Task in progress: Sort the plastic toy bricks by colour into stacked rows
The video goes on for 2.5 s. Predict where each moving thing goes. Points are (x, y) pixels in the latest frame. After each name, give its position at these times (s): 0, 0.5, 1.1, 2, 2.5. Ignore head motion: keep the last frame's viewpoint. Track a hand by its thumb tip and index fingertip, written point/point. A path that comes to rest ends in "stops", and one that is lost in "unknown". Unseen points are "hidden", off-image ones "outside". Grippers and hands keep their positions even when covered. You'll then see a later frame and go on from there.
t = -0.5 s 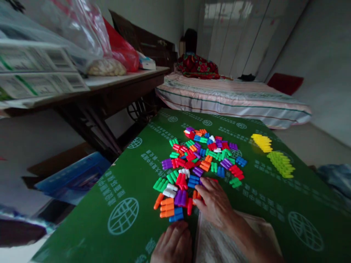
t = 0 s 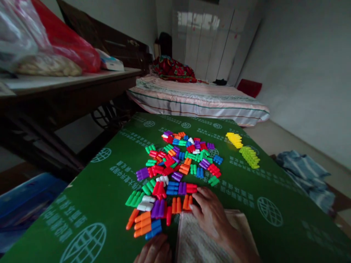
purple toy brick: (159, 209) (159, 209) (159, 209) (163, 207) (166, 206)
right hand: (195, 204)/(190, 197) (204, 213)/(199, 209) (204, 216)/(200, 212) stops

